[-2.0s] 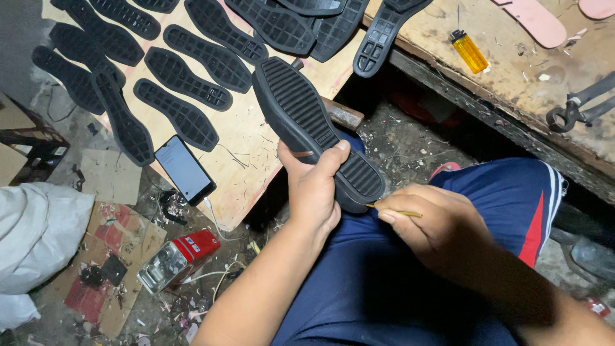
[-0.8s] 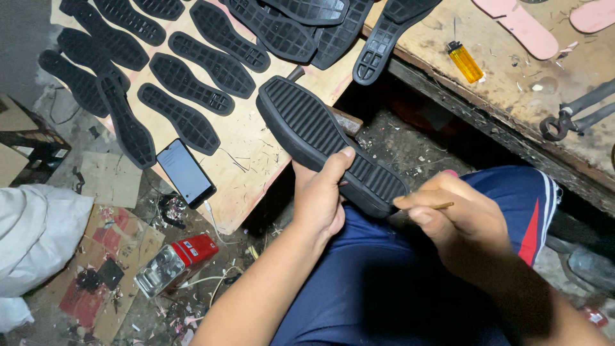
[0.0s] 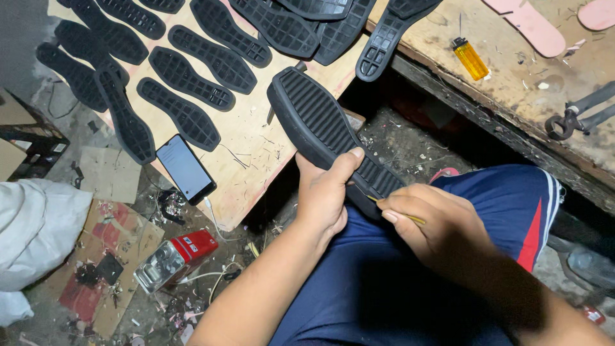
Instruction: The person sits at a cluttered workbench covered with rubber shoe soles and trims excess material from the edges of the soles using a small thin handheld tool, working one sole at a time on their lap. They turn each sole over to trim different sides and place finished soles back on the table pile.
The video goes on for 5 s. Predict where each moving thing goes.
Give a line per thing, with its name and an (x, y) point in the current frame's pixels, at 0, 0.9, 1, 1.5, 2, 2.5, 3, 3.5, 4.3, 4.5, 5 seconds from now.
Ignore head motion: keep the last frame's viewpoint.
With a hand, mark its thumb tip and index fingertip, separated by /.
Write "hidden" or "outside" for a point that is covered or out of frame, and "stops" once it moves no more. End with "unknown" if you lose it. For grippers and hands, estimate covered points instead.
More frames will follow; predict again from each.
black ribbed rubber sole: (337, 136) (335, 160) (332, 165) (325, 186) (323, 184) (298, 184) (326, 186) (338, 189) (314, 147) (315, 150) (336, 191)
black shoe with pink underside: (319, 156) (327, 162) (325, 167) (318, 180) (318, 178) (305, 173) (324, 178) (334, 175) (306, 169) (306, 172) (332, 182)
thin yellow stick tool: (396, 210) (370, 185) (366, 192) (357, 206) (354, 206) (337, 200) (356, 206) (363, 208) (349, 171) (346, 177) (474, 179)
left hand: (357, 153)/(331, 134) (344, 188)/(338, 126) (341, 195)/(336, 131) (330, 182)/(314, 138) (319, 172)/(313, 137) (270, 152)/(280, 130) (324, 164)/(317, 135) (340, 174)/(334, 144) (294, 89)/(297, 98) (296, 96)/(295, 100) (344, 167)/(338, 143)
right hand: (389, 219)/(384, 207) (350, 203)/(360, 153) (347, 208)/(361, 151) (346, 227)/(362, 167) (343, 227)/(355, 166) (325, 227)/(329, 165) (343, 229)/(354, 173) (350, 230)/(363, 176) (333, 191)/(340, 160) (325, 199)/(342, 170) (435, 172)/(427, 149)

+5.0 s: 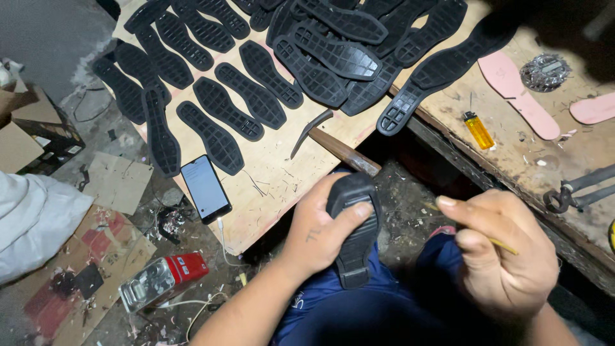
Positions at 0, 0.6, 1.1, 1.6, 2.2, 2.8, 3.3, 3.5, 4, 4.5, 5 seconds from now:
black ribbed rubber sole: (356, 231) (371, 242) (369, 242) (365, 243) (367, 243) (361, 244) (360, 246) (355, 243) (341, 243) (327, 239) (314, 231)
black shoe with pink underside: (353, 221) (369, 226) (365, 225) (362, 225) (364, 227) (358, 228) (358, 228) (352, 226) (341, 228) (336, 221) (328, 217)
thin yellow stick tool: (485, 236) (419, 235) (429, 232) (424, 236) (426, 240) (402, 227) (392, 231) (392, 231) (366, 237) (355, 240) (346, 245)
left hand: (366, 209)/(362, 187) (387, 232)/(381, 202) (384, 232)/(377, 202) (375, 232)/(372, 203) (379, 238)/(374, 208) (370, 236)/(367, 207) (370, 239)/(367, 210) (363, 237)/(361, 208) (342, 233)/(338, 204) (323, 223)/(320, 196) (302, 209)/(302, 188)
right hand: (451, 225)/(445, 204) (414, 241)/(407, 226) (419, 236)/(420, 223) (414, 242)/(414, 228) (411, 247)/(412, 231) (406, 251)/(410, 236) (403, 256)/(404, 239) (396, 261)/(401, 243) (372, 277)/(371, 254) (363, 277)/(359, 254) (350, 282)/(348, 261)

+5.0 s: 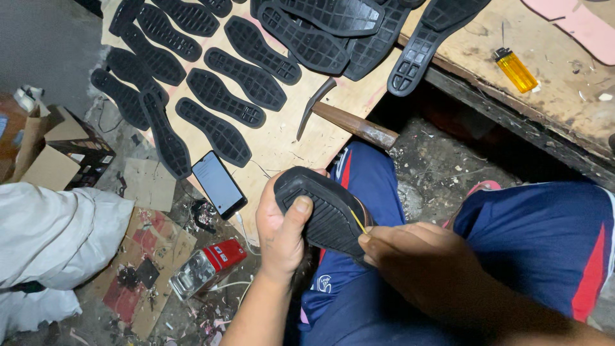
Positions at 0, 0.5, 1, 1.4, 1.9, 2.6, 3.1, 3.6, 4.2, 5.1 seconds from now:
black ribbed rubber sole: (325, 219) (312, 212) (312, 207) (310, 208) (308, 209) (313, 211) (365, 200) (425, 181) stops
black shoe with pink underside: (338, 202) (330, 198) (329, 192) (327, 194) (324, 195) (330, 197) (365, 190) (414, 171) stops
thin yellow stick tool: (363, 229) (362, 227) (372, 229) (368, 235) (355, 221) (357, 231) (419, 200) (458, 212) (459, 211) (465, 207)
left hand: (307, 198)/(307, 174) (273, 178)/(283, 165) (261, 168)/(271, 160) (262, 170)/(273, 162) (265, 178)/(276, 166) (271, 177)/(282, 165) (359, 166)/(349, 146) (440, 176)/(423, 146) (441, 182)/(426, 150) (445, 182)/(431, 149)
right hand: (373, 268)/(368, 246) (372, 263)/(367, 244) (364, 260)/(360, 214) (362, 268)/(354, 217) (362, 259)/(352, 235) (373, 261)/(363, 249) (441, 226)/(443, 211) (447, 219)/(458, 203) (448, 215)/(454, 202) (452, 210)/(462, 200)

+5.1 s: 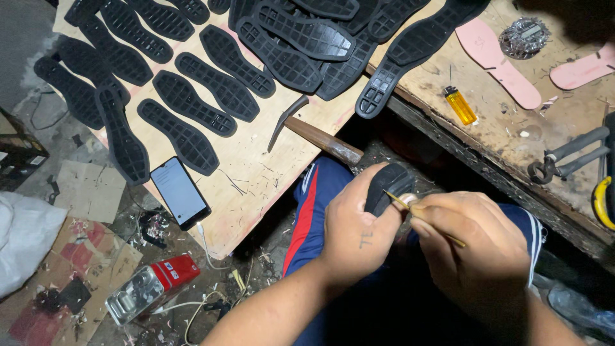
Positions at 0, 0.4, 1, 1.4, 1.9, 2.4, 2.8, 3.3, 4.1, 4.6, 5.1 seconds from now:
black ribbed rubber sole: (393, 197) (393, 197) (393, 196) (397, 199) (403, 209) (408, 206) (400, 201) (406, 209) (403, 248) (398, 246) (392, 242)
black shoe with pink underside: (383, 186) (383, 187) (384, 186) (390, 190) (406, 228) (400, 224) (394, 220) (399, 227) (400, 229) (396, 226) (394, 226)
thin yellow stick tool: (425, 218) (429, 215) (444, 211) (428, 186) (468, 167) hidden hidden hidden (478, 254) (431, 248) (379, 241)
left hand: (407, 197)/(396, 167) (403, 200)/(395, 168) (408, 199)/(398, 173) (411, 215)/(377, 166) (388, 275)/(363, 206) (357, 229)/(374, 187) (353, 219)/(359, 186) (358, 223)/(360, 195) (400, 256)/(377, 210) (402, 256)/(371, 208) (387, 246)/(371, 210)
right hand: (414, 221)/(423, 212) (419, 215)/(427, 206) (440, 205)/(443, 199) (410, 212)/(400, 168) (441, 172)/(443, 164) (464, 208)/(460, 214) (462, 207)/(459, 214) (462, 212)/(459, 218) (451, 261)/(456, 240) (458, 265)/(453, 251) (391, 262)/(386, 250)

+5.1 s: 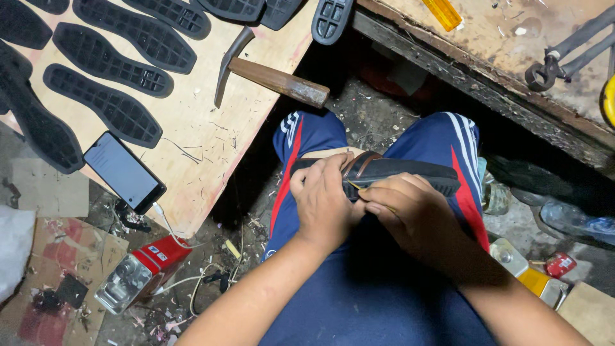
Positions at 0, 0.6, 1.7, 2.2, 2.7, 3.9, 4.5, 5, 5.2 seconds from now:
black ribbed rubber sole: (373, 186) (371, 187) (390, 187) (402, 188) (420, 197) (427, 192) (425, 188) (433, 189) (437, 188)
black shoe with pink underside: (373, 168) (373, 169) (381, 169) (385, 169) (391, 174) (391, 173) (391, 173) (395, 173) (396, 172)
thin yellow stick tool: (357, 187) (372, 189) (394, 186) (427, 191) (458, 196) (423, 190) (424, 192) (443, 194) (449, 197)
left hand: (368, 191)/(345, 154) (374, 194)/(347, 156) (385, 199)/(348, 154) (385, 198)/(357, 159) (407, 209)/(398, 160) (417, 202)/(399, 165) (419, 201)/(400, 165) stops
right hand: (372, 209)/(367, 196) (380, 212)/(377, 199) (403, 209)/(402, 198) (458, 196)/(460, 179) (422, 206)/(442, 172) (438, 220)/(437, 204) (436, 217)/(431, 203) (453, 218)/(449, 208) (458, 221)/(456, 212)

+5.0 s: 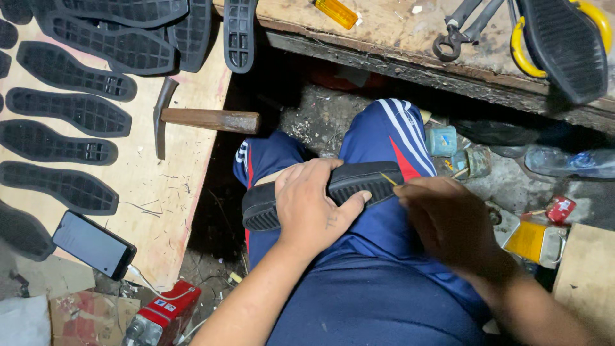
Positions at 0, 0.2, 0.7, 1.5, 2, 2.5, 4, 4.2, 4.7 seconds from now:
black ribbed rubber sole: (333, 195) (337, 193) (337, 194) (394, 221) (415, 207) (397, 215) (470, 233) stops
black shoe with pink underside: (336, 175) (337, 174) (337, 175) (348, 187) (325, 154) (279, 129) (354, 149) (345, 158) outside
thin yellow stick tool: (392, 182) (397, 183) (411, 179) hidden hidden hidden hidden hidden hidden
left hand: (366, 196)/(341, 168) (367, 196)/(342, 169) (366, 196)/(340, 167) (328, 214)/(337, 165) (329, 162)/(324, 124) (272, 110)/(284, 95) (370, 192)/(341, 114) (358, 202)/(341, 126) (314, 168)/(300, 122)
right hand: (407, 203)/(401, 194) (412, 205)/(409, 196) (426, 197)/(423, 189) (469, 219)/(470, 209) (493, 195)/(499, 188) (433, 200)/(418, 192) (386, 169)/(365, 185) (400, 171)/(368, 182) outside

